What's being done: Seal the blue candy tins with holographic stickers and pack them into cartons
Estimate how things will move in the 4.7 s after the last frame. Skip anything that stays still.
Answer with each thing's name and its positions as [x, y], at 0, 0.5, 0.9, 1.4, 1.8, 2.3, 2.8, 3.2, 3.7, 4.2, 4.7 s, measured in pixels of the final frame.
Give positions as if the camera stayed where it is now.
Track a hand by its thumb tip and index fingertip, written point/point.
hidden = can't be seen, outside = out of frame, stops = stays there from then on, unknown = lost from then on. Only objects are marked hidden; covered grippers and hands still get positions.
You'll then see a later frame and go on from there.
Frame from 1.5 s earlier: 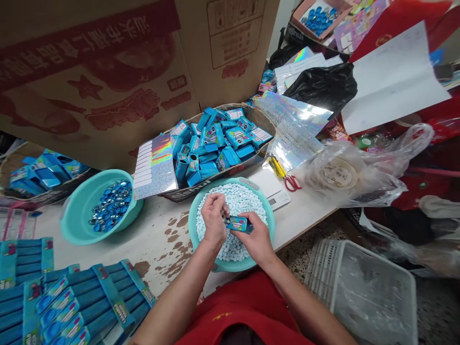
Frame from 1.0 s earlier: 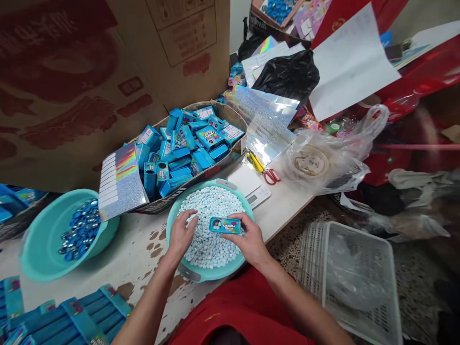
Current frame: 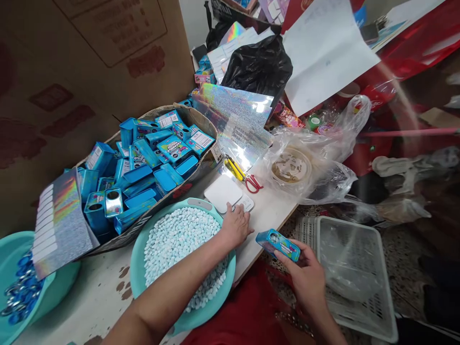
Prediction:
blue candy tin: [278, 245] [274, 235] [255, 197] [224, 193] [224, 190] [224, 190] [225, 191] [187, 233] [192, 238] [134, 337] outside
left hand: [255, 230]/[246, 215] [222, 255]/[222, 247] [201, 301]/[196, 279] [198, 297]/[193, 279] [200, 295]/[194, 277] [200, 291]/[193, 274] [186, 258]/[183, 246] [143, 235]/[172, 224] [150, 262]/[160, 247] outside/[105, 337] outside
right hand: [277, 249]/[286, 241] [272, 239]/[281, 231] [252, 202]/[259, 190] [221, 196]/[223, 186] [248, 202]/[252, 195] [252, 224]/[256, 219] [223, 196]/[228, 180] [185, 246]/[180, 231] [183, 255]/[186, 233] outside outside

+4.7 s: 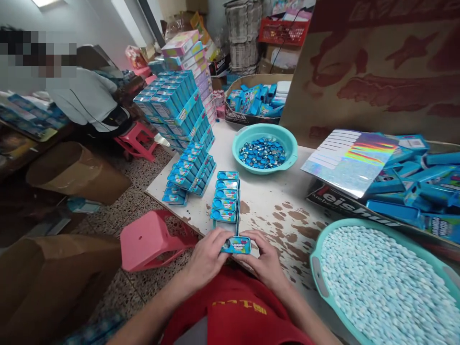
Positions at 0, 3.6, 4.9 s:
blue candy tin: [236, 245] [219, 227] hidden
left hand: [223, 248]/[236, 237] [220, 224]/[211, 213] outside

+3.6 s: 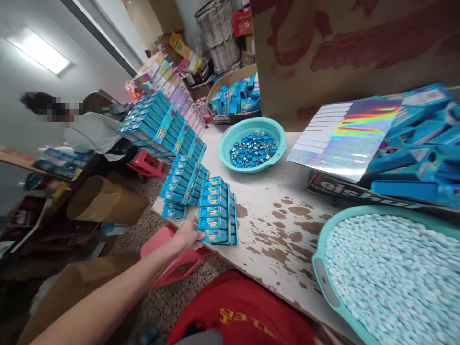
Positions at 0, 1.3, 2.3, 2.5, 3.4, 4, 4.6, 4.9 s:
blue candy tin: [213, 236] hidden hidden hidden hidden [200, 222] stops
white sheet of paper: hidden hidden hidden hidden hidden [308, 331] [266, 294] [267, 269]
slim silver pen: hidden hidden hidden hidden hidden [219, 276] [199, 285] [210, 282]
left hand: [210, 234]/[202, 223] outside outside outside unknown

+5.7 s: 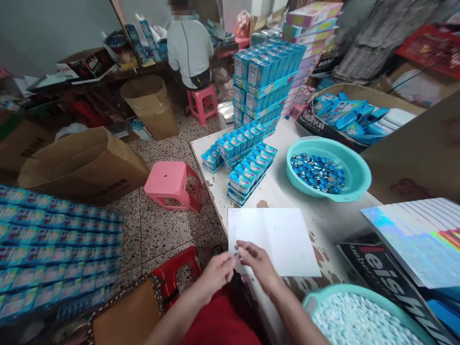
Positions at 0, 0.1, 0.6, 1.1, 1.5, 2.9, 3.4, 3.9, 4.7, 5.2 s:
slim silver pen: [241, 251] [246, 254] [249, 249] [289, 256] [268, 248] hidden hidden hidden [256, 231] [258, 232]
left hand: [236, 255]/[237, 264] [241, 259]/[240, 271] [236, 260]/[233, 267] [216, 265]/[212, 274] [221, 240]/[218, 248] [226, 199]/[225, 190] unknown
right hand: [242, 244]/[239, 243] [244, 248]/[240, 253] [241, 246]/[240, 255] [275, 248]/[273, 256] [258, 242]/[258, 246] unknown

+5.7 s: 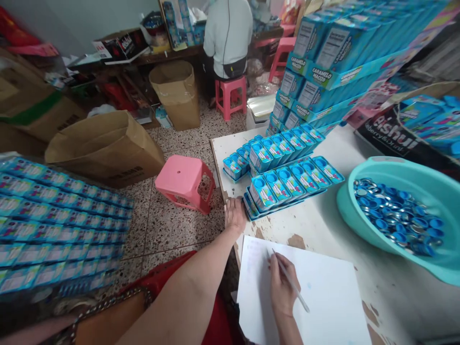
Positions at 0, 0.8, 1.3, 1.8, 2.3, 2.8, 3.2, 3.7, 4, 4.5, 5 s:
slim silver pen: [290, 281] [293, 283] [294, 280] [294, 277] [294, 274] [289, 281] [294, 271] [282, 278] [281, 275] stops
left hand: [240, 204]/[241, 199] [240, 204]/[241, 200] [242, 215]/[240, 203] [240, 211]/[240, 203] [240, 204]/[240, 198] stops

